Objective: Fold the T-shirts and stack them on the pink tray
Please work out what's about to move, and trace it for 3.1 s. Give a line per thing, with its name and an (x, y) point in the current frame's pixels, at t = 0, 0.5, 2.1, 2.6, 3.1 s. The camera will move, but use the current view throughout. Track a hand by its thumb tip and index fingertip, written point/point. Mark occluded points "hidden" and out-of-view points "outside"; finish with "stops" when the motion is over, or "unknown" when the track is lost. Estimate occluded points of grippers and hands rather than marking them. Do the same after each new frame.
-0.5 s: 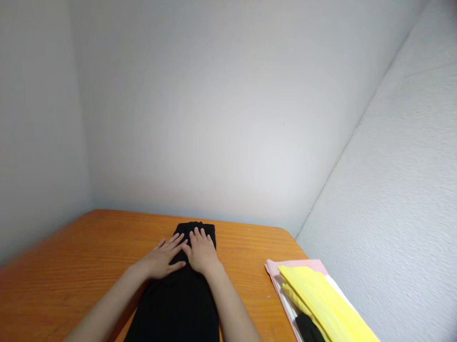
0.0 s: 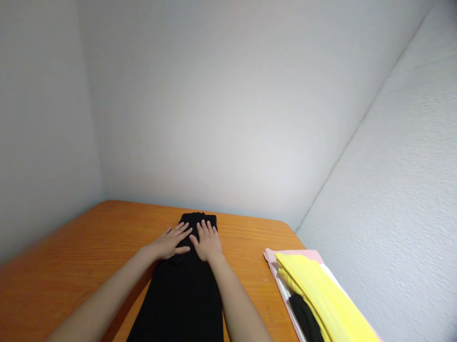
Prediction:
black T-shirt: (183, 290) (183, 290) (183, 290) (176, 309) (172, 326)
left hand: (190, 248)/(193, 229) (168, 261)/(173, 250) outside unknown
right hand: (192, 234)/(199, 222) (208, 271)/(214, 249) outside outside outside

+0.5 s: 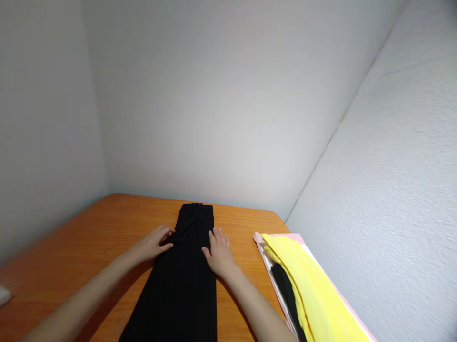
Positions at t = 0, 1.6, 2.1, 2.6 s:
black T-shirt: (182, 283) (182, 283) (177, 289) (174, 301)
left hand: (170, 242)/(174, 234) outside unknown
right hand: (204, 249)/(210, 233) outside outside (227, 302)/(218, 305)

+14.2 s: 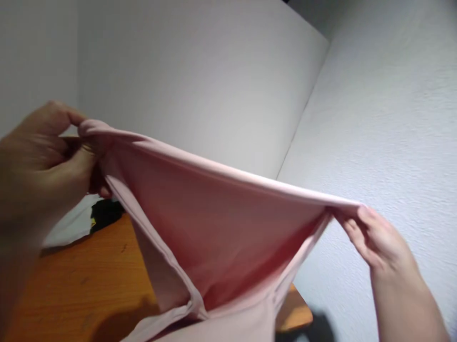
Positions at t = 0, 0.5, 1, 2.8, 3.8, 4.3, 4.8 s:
pink T-shirt: hidden hidden (187, 302) (201, 237) (198, 257) (213, 229) (204, 230)

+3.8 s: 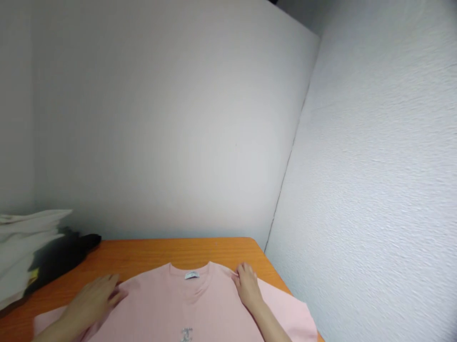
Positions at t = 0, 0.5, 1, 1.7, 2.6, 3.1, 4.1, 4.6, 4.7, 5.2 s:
pink T-shirt: (187, 314) (200, 284) (193, 272) (176, 291) (176, 291) (176, 287) (170, 326) stops
right hand: (236, 273)/(236, 273) (315, 252)/(316, 255) (254, 199)/(256, 197) (212, 271)/(215, 257) (228, 235)/(230, 241) (230, 241)/(232, 243) (234, 292)/(241, 274) (251, 280)/(260, 269) (251, 280)/(261, 269) (228, 326)/(238, 293)

